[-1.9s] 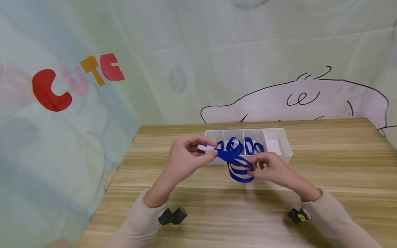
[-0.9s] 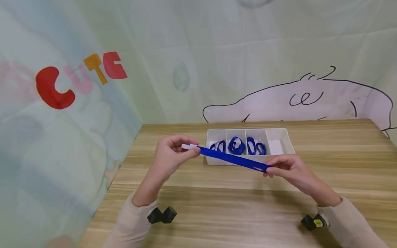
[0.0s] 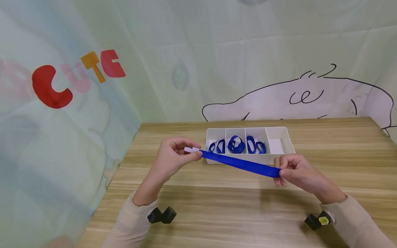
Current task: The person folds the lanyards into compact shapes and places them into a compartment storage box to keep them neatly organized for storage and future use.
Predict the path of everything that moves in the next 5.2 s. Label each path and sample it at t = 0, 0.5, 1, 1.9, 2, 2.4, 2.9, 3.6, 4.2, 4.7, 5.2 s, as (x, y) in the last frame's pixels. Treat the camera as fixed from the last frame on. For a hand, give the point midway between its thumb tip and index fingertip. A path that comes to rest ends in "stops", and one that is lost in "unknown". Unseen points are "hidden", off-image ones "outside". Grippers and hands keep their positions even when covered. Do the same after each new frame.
blue lanyard with white clip: (237, 163) (235, 161) (233, 163) (236, 153) (237, 153) (239, 153) (242, 155) (245, 152) (245, 152) (245, 156) (246, 156)
left hand: (193, 151) (192, 151) (193, 151) (198, 147) (200, 147) (211, 149) (226, 155) (235, 157) (236, 156) (237, 162) (231, 156)
right hand: (271, 173) (267, 167) (260, 173) (262, 164) (261, 164) (257, 164) (246, 162) (237, 158) (238, 157) (239, 160) (239, 161)

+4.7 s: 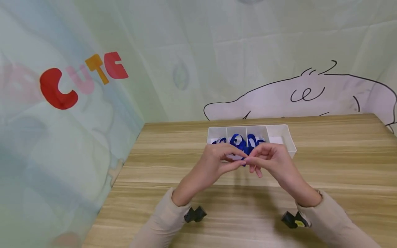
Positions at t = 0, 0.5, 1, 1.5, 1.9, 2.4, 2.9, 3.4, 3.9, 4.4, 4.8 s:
blue lanyard with white clip: (245, 154) (246, 153) (245, 150) (245, 149) (243, 148) (243, 149) (244, 150) (243, 150) (244, 146) (244, 145) (245, 142)
left hand: (237, 159) (231, 154) (229, 150) (227, 147) (221, 144) (220, 143) (220, 144) (219, 144) (219, 143) (221, 142) (223, 141)
right hand: (239, 158) (238, 158) (238, 152) (243, 151) (249, 153) (250, 151) (250, 157) (249, 154) (252, 146) (251, 144) (249, 142)

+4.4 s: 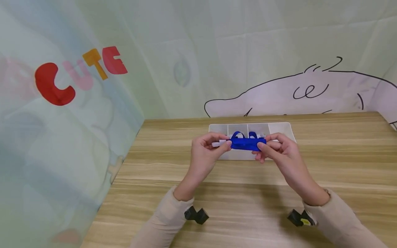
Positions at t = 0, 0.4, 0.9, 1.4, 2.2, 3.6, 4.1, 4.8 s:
left hand: (222, 140) (225, 139) (234, 140) (236, 141) (238, 147) (240, 146) (238, 141) (239, 133)
right hand: (253, 143) (251, 141) (246, 143) (240, 141) (243, 146) (246, 151) (253, 141) (278, 128)

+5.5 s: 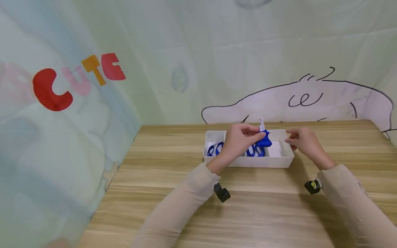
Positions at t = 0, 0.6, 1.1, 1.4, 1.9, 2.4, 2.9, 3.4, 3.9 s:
blue lanyard with white clip: (264, 138) (277, 138) (279, 145) (280, 150) (282, 154) hidden hidden hidden hidden
left hand: (254, 133) (268, 133) (271, 139) (270, 143) (273, 143) (272, 143) (272, 142) stops

